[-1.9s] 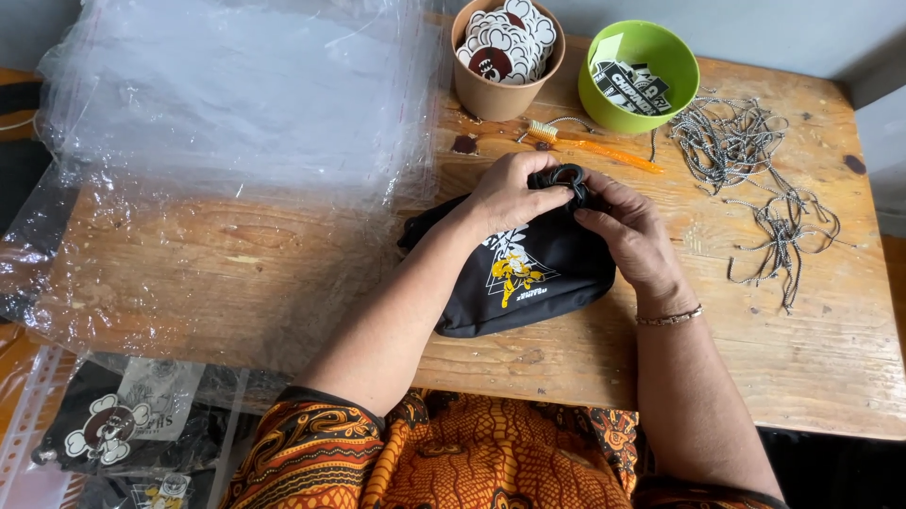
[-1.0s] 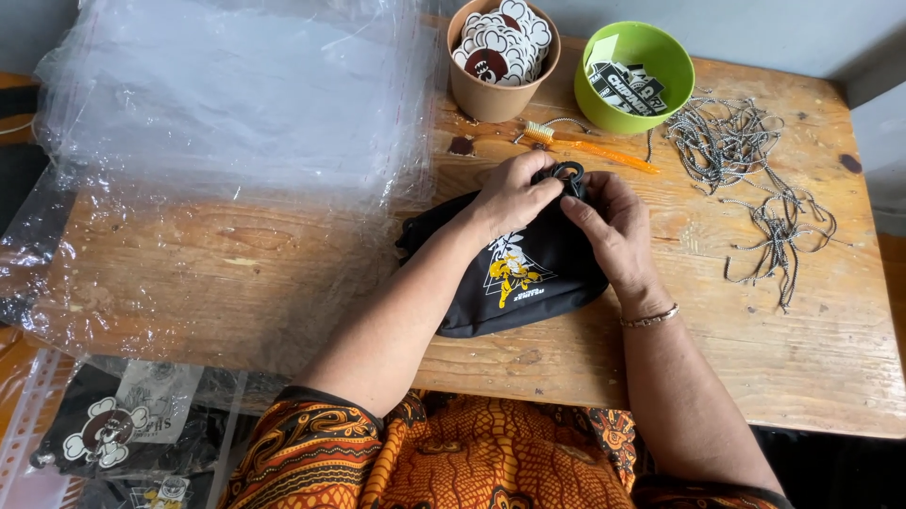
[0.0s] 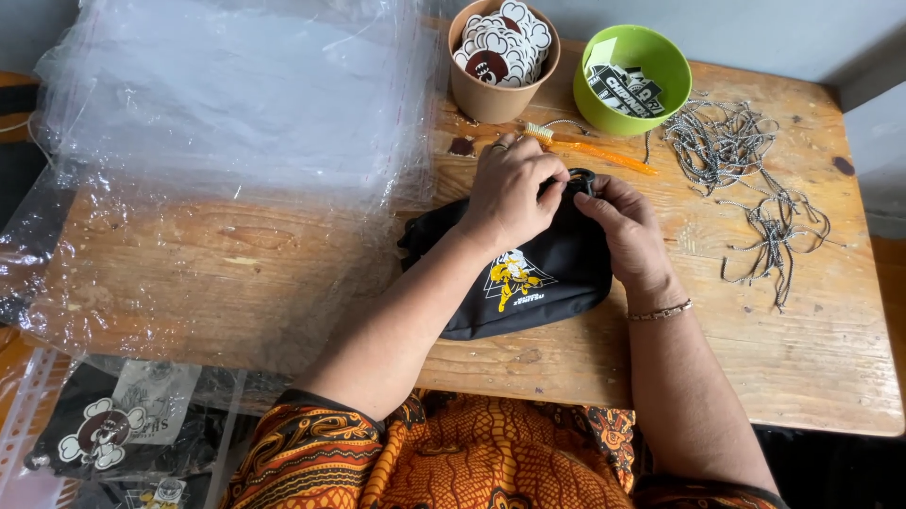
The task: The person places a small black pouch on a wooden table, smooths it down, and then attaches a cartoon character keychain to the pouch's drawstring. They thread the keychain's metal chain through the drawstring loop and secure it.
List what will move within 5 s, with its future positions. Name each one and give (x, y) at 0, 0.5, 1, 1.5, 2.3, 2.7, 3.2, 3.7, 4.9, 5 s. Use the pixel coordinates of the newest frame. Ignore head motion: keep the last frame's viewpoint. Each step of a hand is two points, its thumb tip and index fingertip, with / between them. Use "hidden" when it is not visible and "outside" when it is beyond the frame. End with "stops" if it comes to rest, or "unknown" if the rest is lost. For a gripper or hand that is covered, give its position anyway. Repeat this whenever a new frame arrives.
left hand: (561, 185)/(559, 183) (567, 192)/(551, 195) (567, 198)/(556, 189) (561, 193)/(553, 193) (535, 200)/(530, 211) (548, 199)/(539, 206) (541, 195)/(528, 202) (563, 198)/(557, 204) (574, 193)/(566, 193) (571, 193)/(566, 194)
right hand: (574, 194)/(577, 194) (567, 205)/(572, 195) (559, 211)/(569, 200) (558, 214)/(568, 199) (561, 220)/(570, 206) (547, 211)/(563, 199) (552, 216)/(570, 204) (565, 220)/(593, 152) (566, 213)/(590, 166) (567, 207)/(584, 174)

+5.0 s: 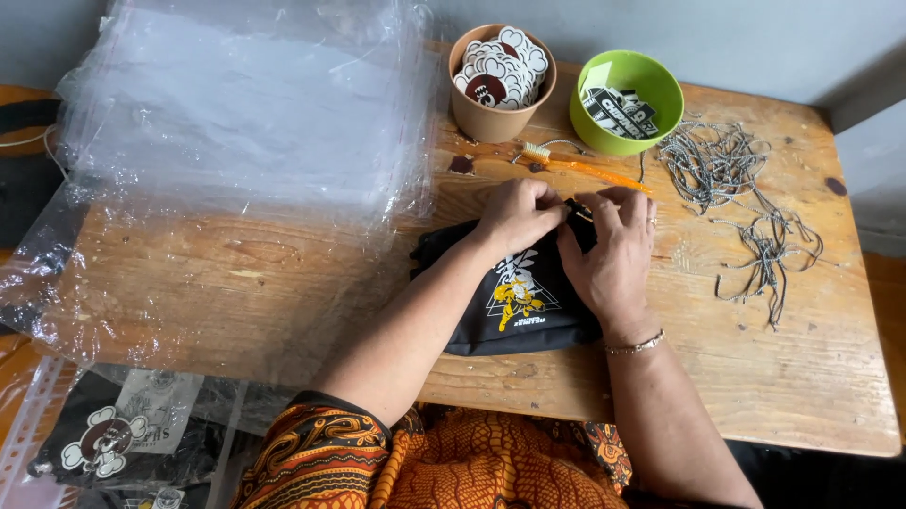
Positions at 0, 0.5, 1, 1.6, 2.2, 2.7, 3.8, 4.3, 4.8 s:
cartoon skull-and-crossbones tag: hidden hidden hidden hidden (488, 81) (578, 151) (579, 241) (570, 247) (575, 251)
right hand: (564, 224)/(581, 193) (571, 207)/(565, 192) (568, 236)/(570, 227) (538, 113)/(544, 106) (499, 73)/(519, 61) (620, 161)/(615, 139) (605, 248)/(613, 238) (570, 248)/(597, 249) (600, 247)/(603, 221)

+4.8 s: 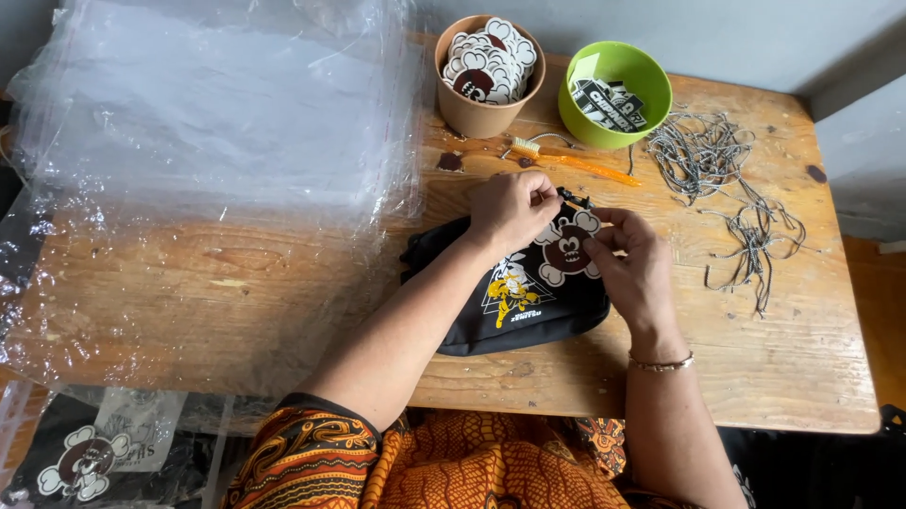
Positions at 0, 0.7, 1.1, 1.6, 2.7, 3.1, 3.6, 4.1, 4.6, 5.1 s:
thin grey tag string: hidden hidden hidden (635, 204) (614, 232) (607, 222) (573, 221) hidden hidden hidden
right hand: (593, 242)/(595, 216) (588, 217)/(594, 215) (658, 183)/(674, 154) (634, 224)/(640, 218) (665, 214)/(671, 224) (613, 213)/(613, 204) (574, 232)/(571, 223) (577, 218)/(578, 216) (567, 227)/(570, 219) (576, 229)/(574, 224)

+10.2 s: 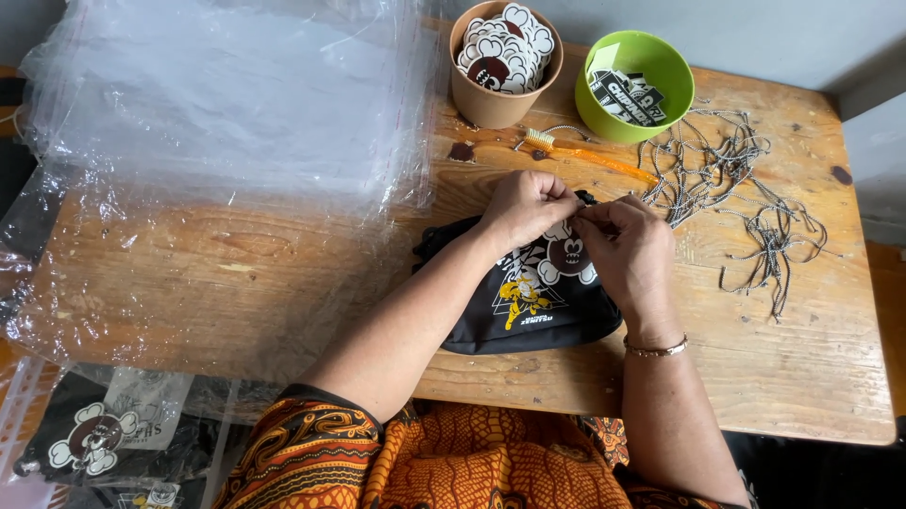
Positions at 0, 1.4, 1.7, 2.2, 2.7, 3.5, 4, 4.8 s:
cartoon skull-and-crossbones tag: (568, 252) (560, 248) (558, 249) (560, 249) (563, 251) (561, 249) (568, 258) (585, 233)
thin grey tag string: hidden hidden hidden hidden hidden hidden (581, 218) (609, 209)
left hand: (577, 205)/(578, 205) (575, 199)/(576, 205) (574, 199)/(574, 204) (575, 198)/(575, 203) (576, 202)/(577, 206) (576, 200)/(577, 203) (574, 200)/(574, 203) (615, 221)/(603, 212)
right hand: (580, 223)/(584, 218) (572, 219)/(579, 214) (569, 220)/(574, 215) (575, 222)/(575, 212) (579, 217)/(584, 211) (577, 222)/(581, 214) (582, 229)/(586, 224) (607, 212)/(614, 209)

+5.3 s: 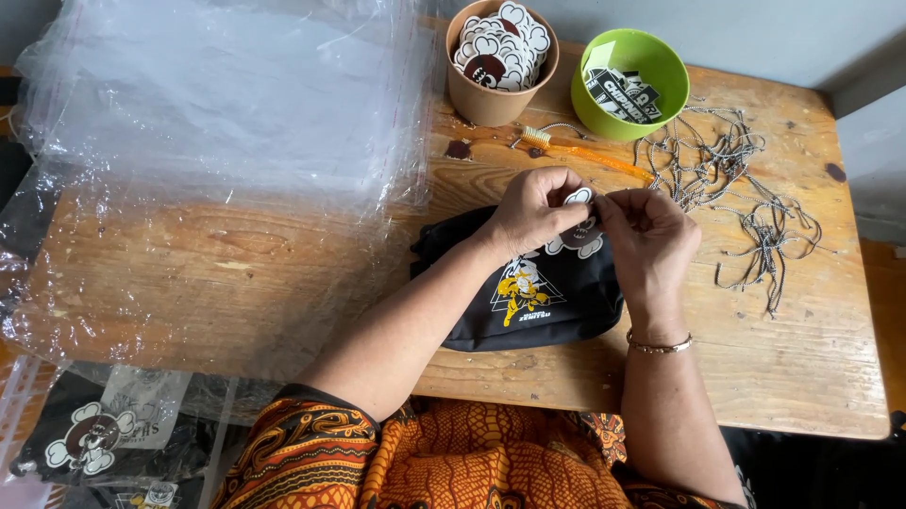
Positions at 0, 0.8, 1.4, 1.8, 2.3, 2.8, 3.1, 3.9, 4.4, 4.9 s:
left hand: (590, 209)/(589, 201) (587, 192)/(601, 176) (598, 198)/(603, 188) (596, 192)/(600, 193) (593, 193)/(594, 197) (595, 198)/(598, 198) (590, 213)/(599, 195) stops

